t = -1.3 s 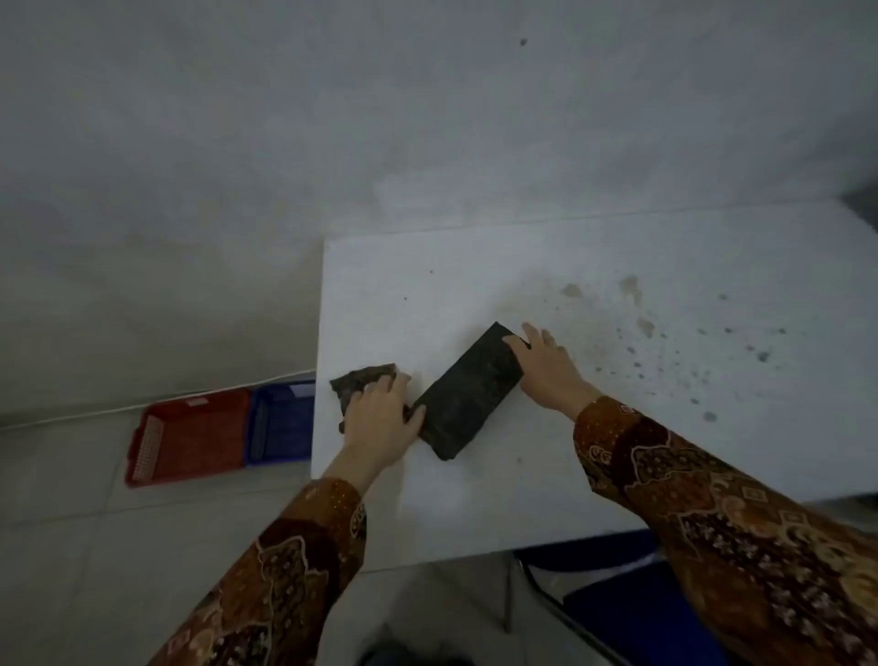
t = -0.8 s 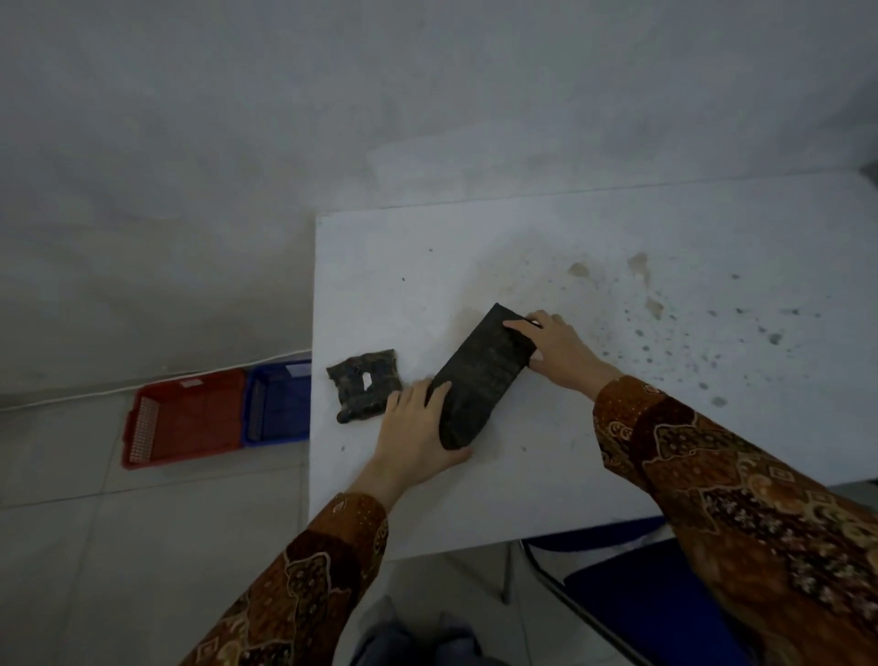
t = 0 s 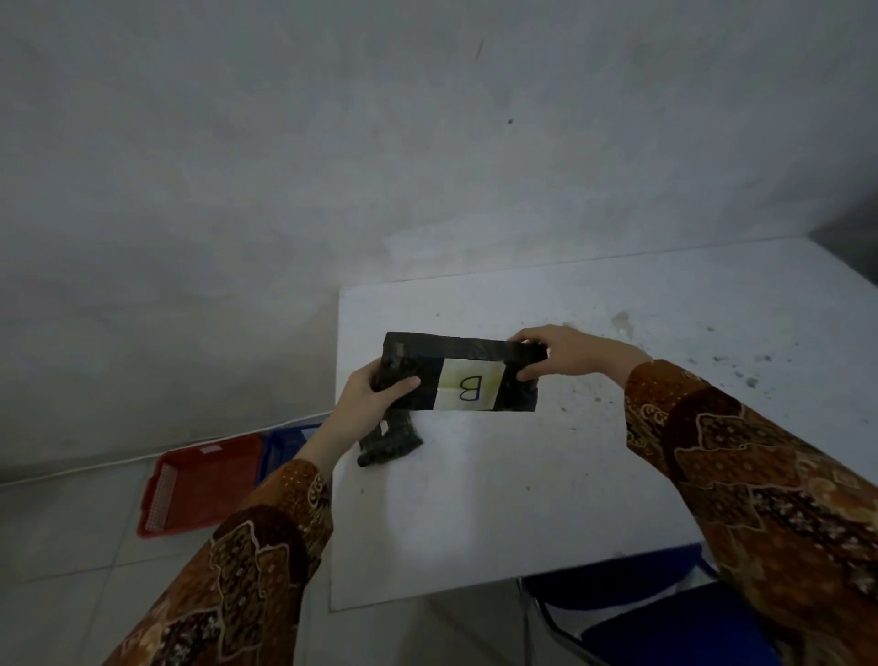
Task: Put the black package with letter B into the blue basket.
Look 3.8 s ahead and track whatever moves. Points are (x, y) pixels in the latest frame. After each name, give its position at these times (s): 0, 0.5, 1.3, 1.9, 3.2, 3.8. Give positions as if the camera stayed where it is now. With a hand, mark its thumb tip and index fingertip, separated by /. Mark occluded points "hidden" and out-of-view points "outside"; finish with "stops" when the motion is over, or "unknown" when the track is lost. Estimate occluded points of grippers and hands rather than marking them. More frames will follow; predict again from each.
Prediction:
long black package labeled B: (462, 375) (452, 354) (446, 379) (379, 383) (295, 468) (314, 466)
left hand: (417, 378)/(413, 364) (441, 361)/(416, 333) (419, 370)/(396, 337) (323, 407)/(276, 369) (275, 479)/(261, 464) (296, 478)/(289, 465)
right hand: (514, 377)/(505, 347) (470, 366)/(470, 342) (495, 355)/(499, 316) (436, 373)/(465, 343) (316, 470)/(335, 451) (334, 473)/(338, 459)

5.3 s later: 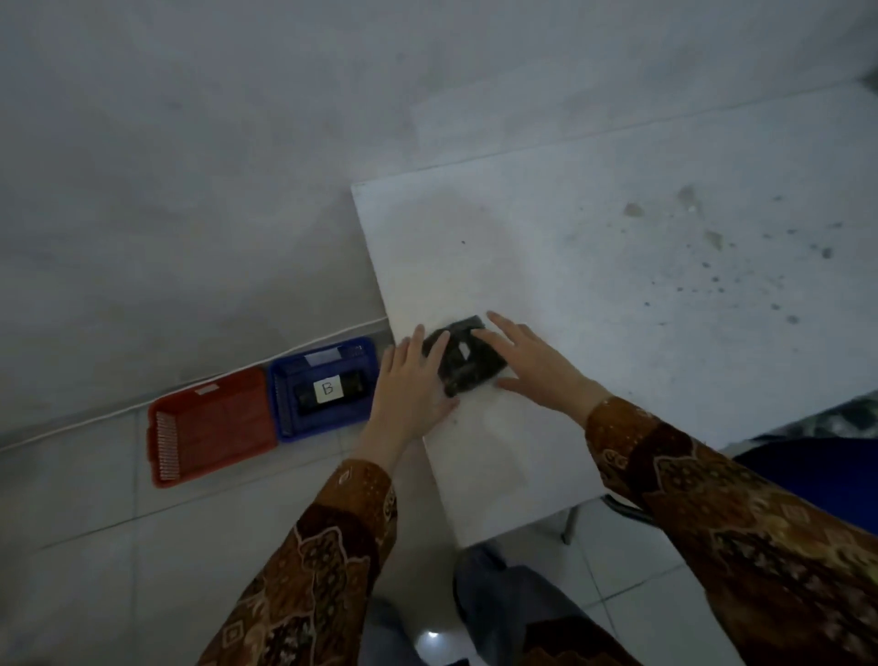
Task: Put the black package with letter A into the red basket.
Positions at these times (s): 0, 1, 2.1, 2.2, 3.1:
small black package labeled A: (464, 354) (488, 300) (308, 353) (245, 377) (171, 436)
left hand: (458, 396)/(441, 334) (477, 277)/(460, 244) (277, 361)/(261, 343) (209, 389)/(192, 373) (149, 441)/(146, 440)
right hand: (498, 384)/(479, 329) (513, 273)/(498, 280) (320, 346)/(309, 323) (256, 373)/(253, 351) (179, 431)/(185, 426)

